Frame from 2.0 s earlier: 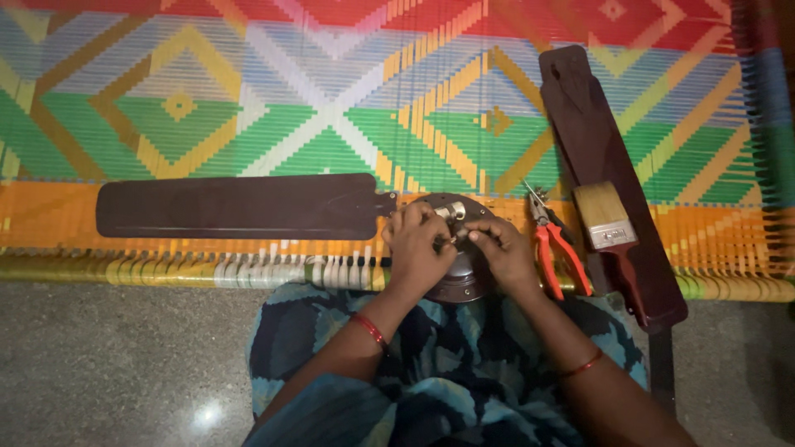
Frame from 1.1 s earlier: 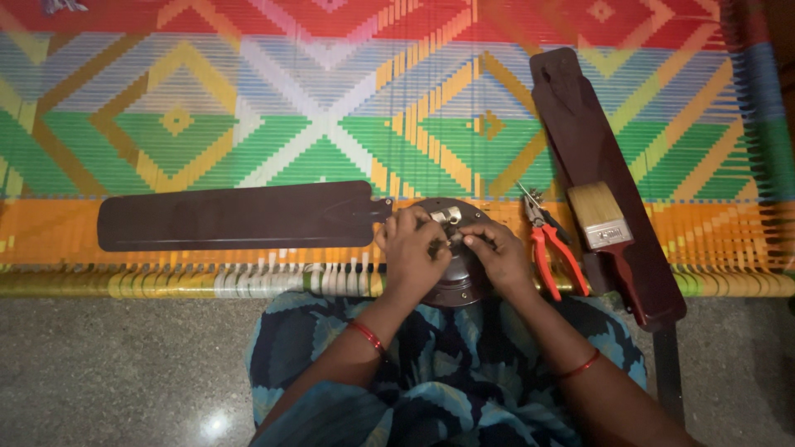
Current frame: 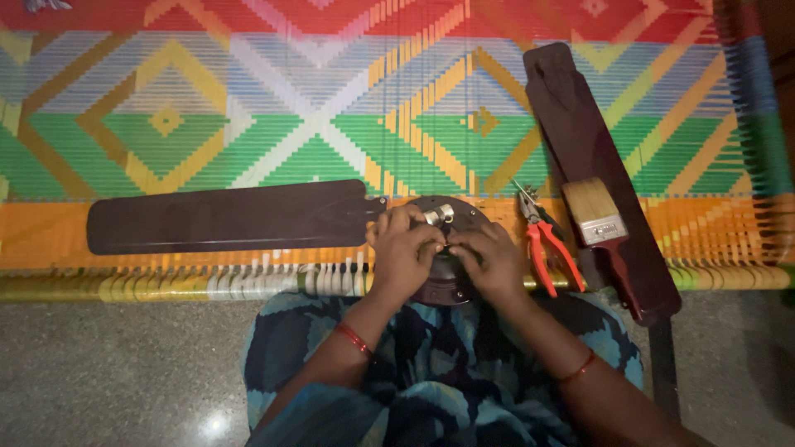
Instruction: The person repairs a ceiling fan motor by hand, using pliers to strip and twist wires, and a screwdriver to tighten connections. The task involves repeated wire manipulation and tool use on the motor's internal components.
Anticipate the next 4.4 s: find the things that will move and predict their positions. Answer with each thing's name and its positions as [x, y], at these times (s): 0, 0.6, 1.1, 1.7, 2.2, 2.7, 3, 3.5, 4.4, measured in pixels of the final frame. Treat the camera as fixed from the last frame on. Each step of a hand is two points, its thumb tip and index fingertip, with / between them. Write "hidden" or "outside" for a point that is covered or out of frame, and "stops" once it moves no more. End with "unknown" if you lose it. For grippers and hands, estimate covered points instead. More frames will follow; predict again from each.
right hand: [452, 249]/[454, 237] [459, 251]/[458, 248] [456, 249]/[455, 238] [466, 245]/[467, 253] [458, 250]/[461, 244] [468, 248]/[466, 249] [463, 247]/[464, 239] stops

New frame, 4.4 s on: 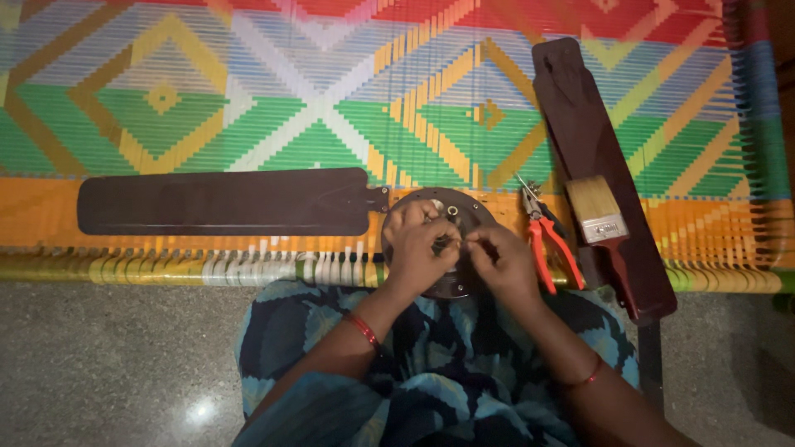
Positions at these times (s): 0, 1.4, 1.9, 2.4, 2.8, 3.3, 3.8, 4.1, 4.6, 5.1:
left hand: [454, 248]/[454, 243] [457, 248]/[456, 244] [458, 246]/[458, 242] [457, 243]/[456, 240] [454, 243]/[452, 235] [452, 241]/[453, 237] [446, 231]/[444, 227] [448, 229]/[444, 225] [448, 237]/[442, 232] [449, 236]/[441, 234]
right hand: [471, 245]/[473, 237] [467, 241]/[462, 241] [469, 242]/[465, 238] [468, 244]/[466, 235] [473, 240]/[469, 237] [477, 231]/[479, 227] [463, 236]/[463, 222] [465, 227]/[467, 215] stops

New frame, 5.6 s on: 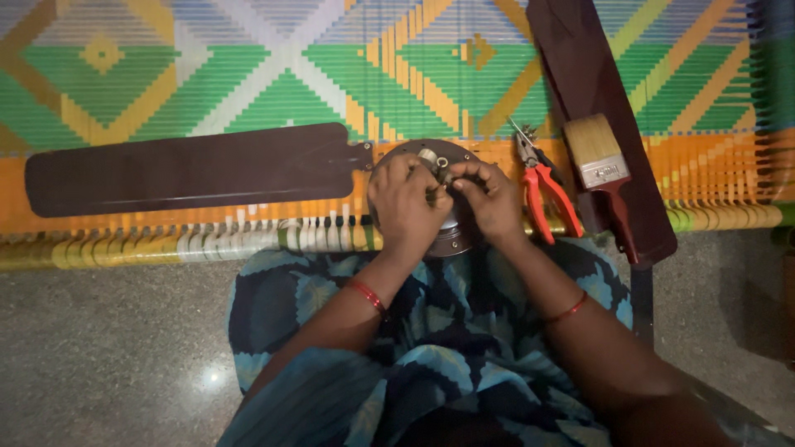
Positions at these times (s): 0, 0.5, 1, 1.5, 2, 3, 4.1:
right hand: [459, 183]/[456, 170] [458, 185]/[455, 172] [455, 193]/[452, 178] [456, 189]/[458, 181] [478, 180]/[485, 171] [468, 183]/[470, 169] [455, 191]/[452, 169]

